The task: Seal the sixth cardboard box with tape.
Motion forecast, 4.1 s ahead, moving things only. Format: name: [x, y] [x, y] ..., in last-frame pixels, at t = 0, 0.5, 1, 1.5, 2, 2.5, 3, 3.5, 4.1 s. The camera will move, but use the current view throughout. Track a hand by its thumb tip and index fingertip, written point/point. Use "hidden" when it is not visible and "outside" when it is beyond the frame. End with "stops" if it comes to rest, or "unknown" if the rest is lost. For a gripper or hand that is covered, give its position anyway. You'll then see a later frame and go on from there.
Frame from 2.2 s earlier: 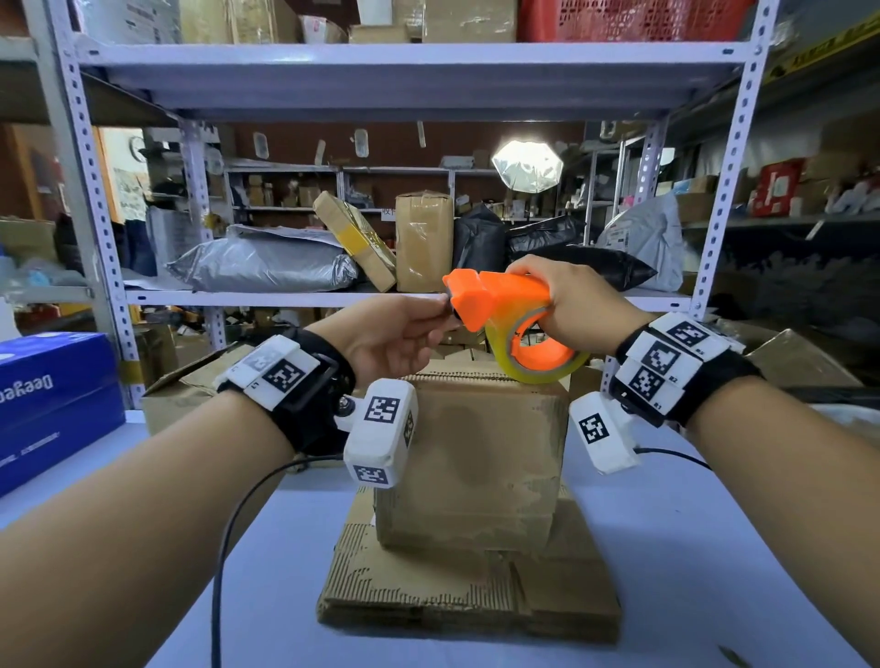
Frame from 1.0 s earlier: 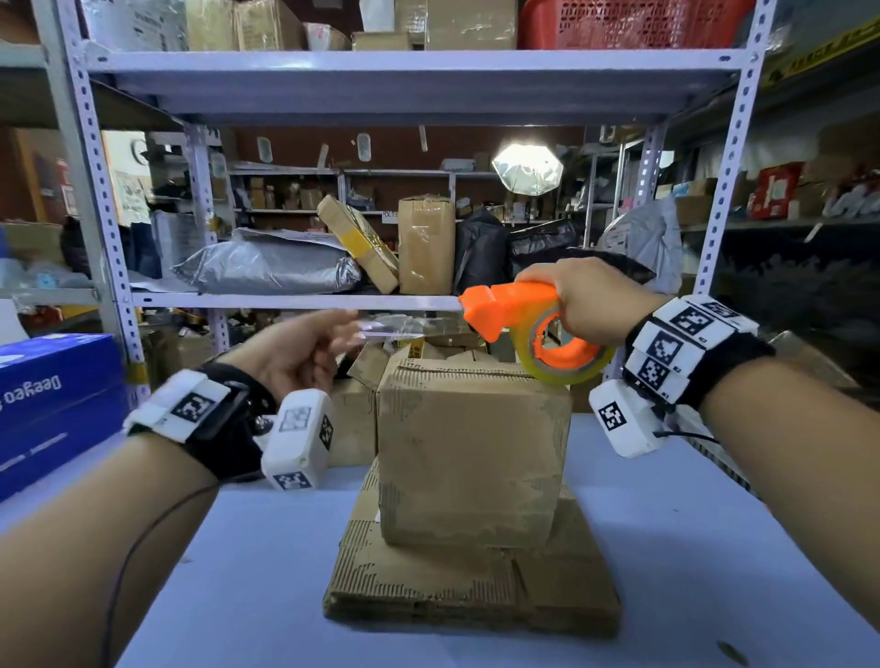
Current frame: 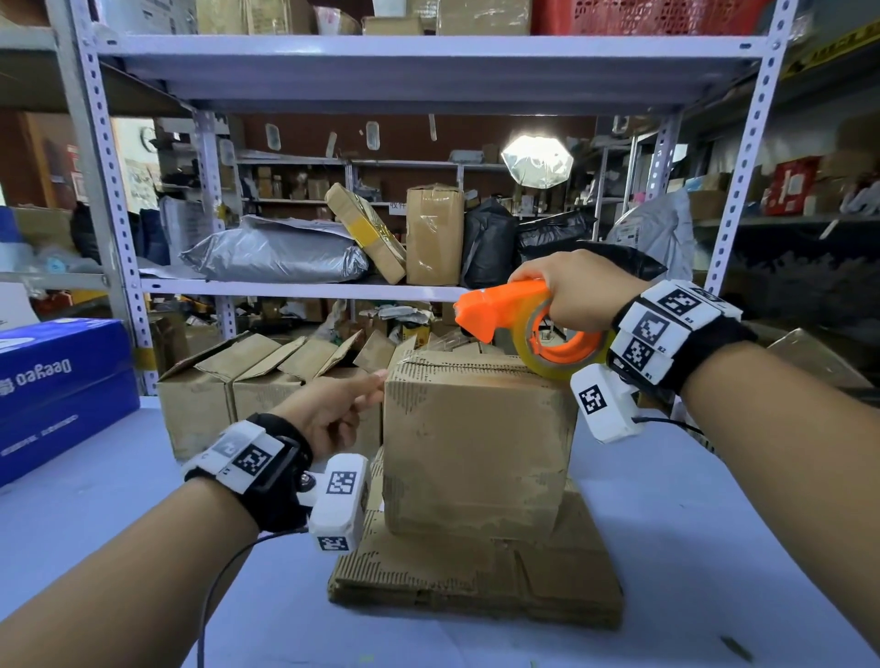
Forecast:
orange tape dispenser with tape roll: [536, 325] [532, 327] [528, 328] [533, 336] [570, 344] [603, 381] [579, 375] [594, 383] [616, 411]
cardboard box with black and white labels: [477, 445] [477, 445] [477, 447] [479, 448] [495, 446] [488, 462] [462, 448] [466, 452] [481, 480]
left hand: [387, 375]/[385, 393] [389, 382]/[381, 389] [489, 403]/[445, 341] [477, 423]/[452, 345] [492, 431]/[463, 353] [476, 456]/[452, 383] [437, 450]/[438, 366] [472, 442]/[464, 371] [480, 483]/[481, 394]
right hand: [555, 303]/[506, 289] [550, 304]/[503, 289] [547, 305]/[500, 287] [552, 305]/[509, 303] [592, 314]/[543, 306] [634, 353]/[572, 335] [598, 361]/[550, 330] [614, 358]/[561, 340] [642, 381]/[583, 368]

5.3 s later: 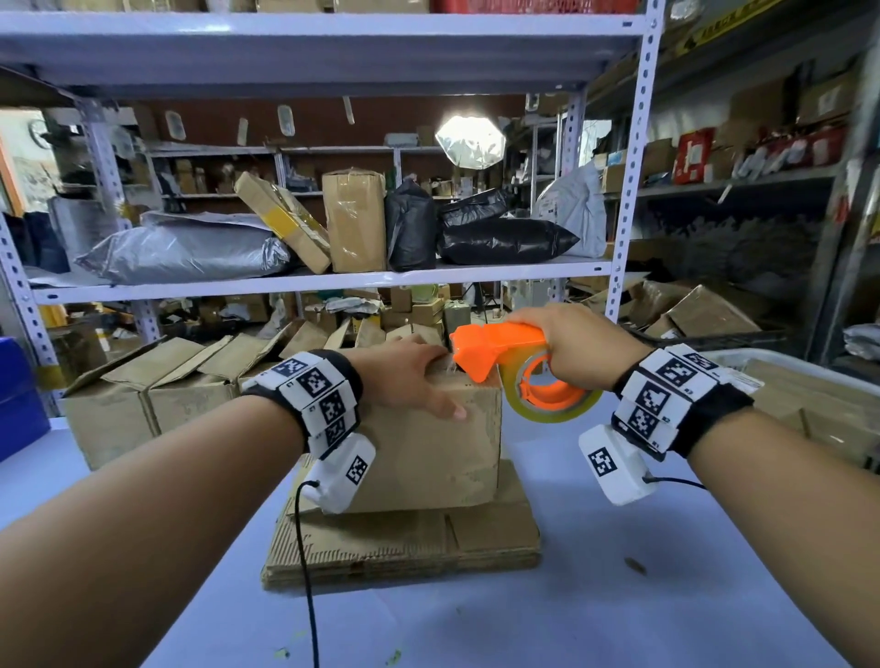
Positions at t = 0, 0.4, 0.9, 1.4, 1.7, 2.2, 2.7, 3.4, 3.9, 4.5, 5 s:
orange tape dispenser with tape roll: [527, 368] [547, 395] [592, 430] [610, 460] [620, 464] [564, 447] [570, 479] [562, 497] stops
cardboard box with black and white labels: [419, 438] [423, 456] [425, 458] [424, 460] [424, 459] [423, 459] [424, 454] [423, 458] [424, 449] [408, 387] [418, 370]
left hand: [466, 414]/[443, 356] [471, 437]/[450, 366] [471, 438]/[450, 368] [471, 438]/[451, 369] [469, 438]/[452, 369] [470, 440]/[449, 369] [472, 440]/[449, 367] [428, 389]/[422, 369] [402, 386]/[365, 376] [334, 319]/[345, 338] [330, 363]/[296, 290]
right hand: [553, 349]/[501, 329] [569, 371]/[516, 357] [622, 420]/[572, 391] [640, 449]/[591, 420] [652, 454]/[602, 427] [591, 412]/[590, 421] [580, 471]/[611, 465] [432, 391]/[439, 369] [443, 382]/[501, 355] [461, 327]/[457, 355] [497, 367]/[509, 296]

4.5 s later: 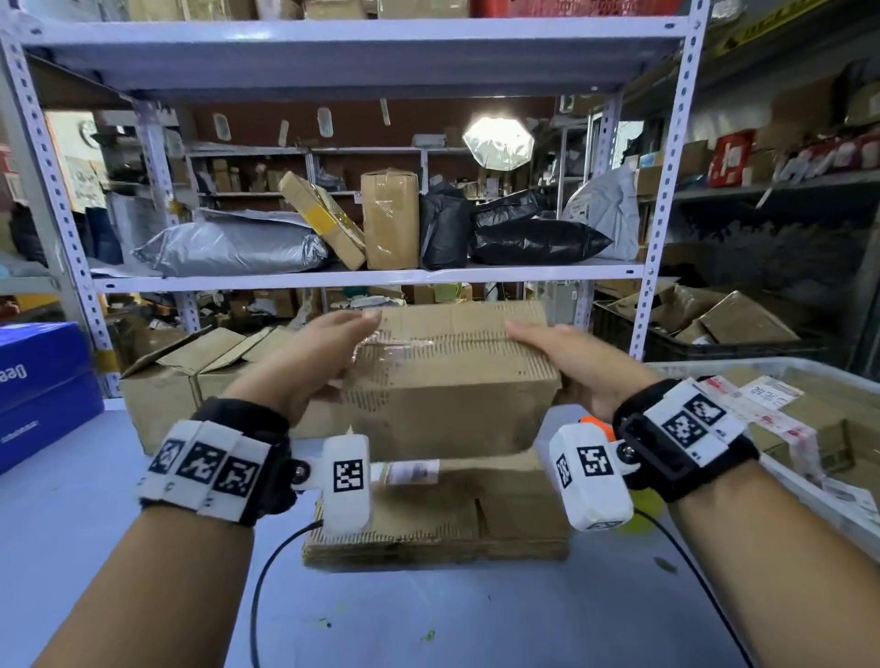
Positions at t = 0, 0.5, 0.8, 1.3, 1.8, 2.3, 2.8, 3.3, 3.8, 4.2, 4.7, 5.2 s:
cardboard box with black and white labels: [447, 379] [456, 363] [446, 419] [445, 439] [448, 433] [448, 432] [445, 434] [440, 437] [440, 447] [444, 446] [447, 429] [447, 428]
left hand: [379, 312]/[388, 330] [373, 353]/[342, 283] [375, 350]/[339, 321] [355, 372]/[369, 370] [354, 378]/[385, 340] [355, 385]/[403, 386] [355, 407]/[368, 412] [374, 456]/[394, 391] [380, 452]/[351, 363] [428, 434]/[417, 383] [444, 415]/[425, 389] [401, 469]/[413, 384]
right hand: [500, 323]/[493, 350] [532, 363]/[545, 295] [532, 359]/[531, 341] [519, 348]/[514, 326] [535, 373]/[506, 384] [509, 364]/[492, 357] [478, 374]/[487, 371] [485, 436]/[480, 364] [481, 434]/[481, 364] [479, 432]/[478, 370] [508, 325]/[555, 288] [513, 352]/[481, 365]

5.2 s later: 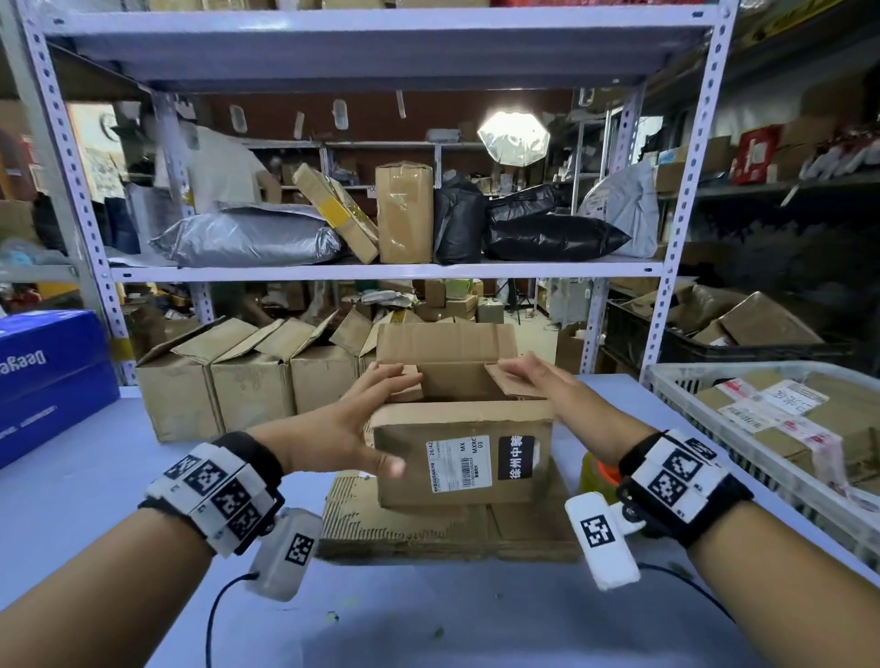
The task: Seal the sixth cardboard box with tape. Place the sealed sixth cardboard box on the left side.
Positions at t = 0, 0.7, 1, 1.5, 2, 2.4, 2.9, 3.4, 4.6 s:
cardboard box with black and white labels: [459, 424] [459, 420] [460, 420] [466, 423] [466, 435] [462, 437] [460, 437] [462, 440] [545, 307]
left hand: [413, 465]/[426, 379] [399, 372]/[415, 387] [402, 367]/[418, 391] [420, 387]/[406, 365] [424, 376]/[421, 374] [479, 431]/[475, 361] [461, 434]/[434, 351] [450, 437]/[456, 372] [438, 495]/[453, 440]
right hand: [529, 349]/[495, 361] [496, 383]/[498, 379] [494, 376]/[523, 360] [500, 386]/[528, 347] [503, 377]/[507, 374] [502, 380]/[508, 378] [453, 397]/[471, 355] [479, 440]/[454, 383] [556, 296]/[587, 281]

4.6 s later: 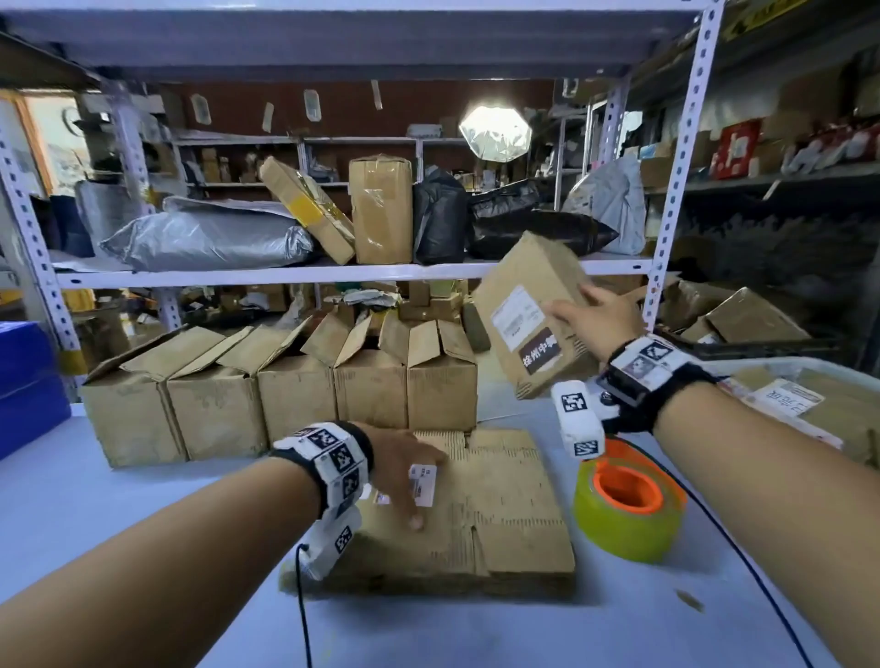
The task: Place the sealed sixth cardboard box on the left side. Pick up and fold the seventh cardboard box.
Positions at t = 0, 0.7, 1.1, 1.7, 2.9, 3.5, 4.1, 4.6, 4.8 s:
cardboard box with black and white labels: [536, 314] [488, 350] [477, 356] [477, 369] [436, 379] [436, 379] hidden hidden hidden
cardboard box with two white labels: [447, 507] [447, 507] [447, 507] [447, 507] [427, 505] [409, 473] [438, 429] [420, 401] [407, 389]
left hand: [422, 521]/[438, 456] [415, 524]/[443, 451] [414, 525]/[442, 452] [416, 524]/[442, 452] [382, 498]/[349, 462] [355, 442]/[343, 410] [348, 382]/[351, 410] [335, 349]/[364, 364] [340, 351]/[366, 323]
right hand: [546, 299]/[578, 282] [493, 352]/[519, 345] [479, 346]/[502, 342] [475, 357]/[497, 352] [482, 472]/[512, 446] [452, 428]/[504, 398] [485, 378]/[500, 329] [489, 362]/[503, 293] [486, 382]/[516, 284]

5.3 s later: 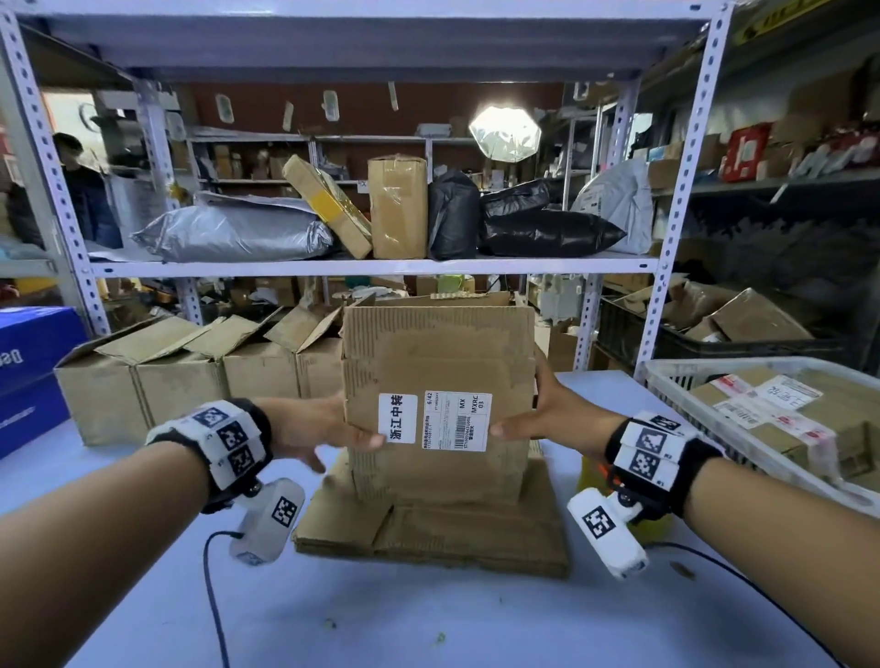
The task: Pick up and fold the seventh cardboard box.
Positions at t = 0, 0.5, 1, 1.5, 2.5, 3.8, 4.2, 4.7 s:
cardboard box with two white labels: [439, 402] [441, 400] [439, 403] [438, 404] [440, 421] [451, 428] [431, 429] [433, 430]
left hand: [391, 446]/[392, 410] [392, 480]/[392, 452] [383, 362]/[361, 275] [395, 335]/[401, 343] [391, 339]/[391, 348] [383, 423]/[389, 441] [360, 424]/[368, 442] [350, 428]/[351, 460]
right hand: [493, 435]/[518, 336] [492, 463]/[494, 388] [499, 374]/[521, 281] [476, 364]/[478, 342] [485, 341]/[471, 334] [478, 363]/[468, 329] [463, 371]/[454, 338] [461, 375]/[451, 343]

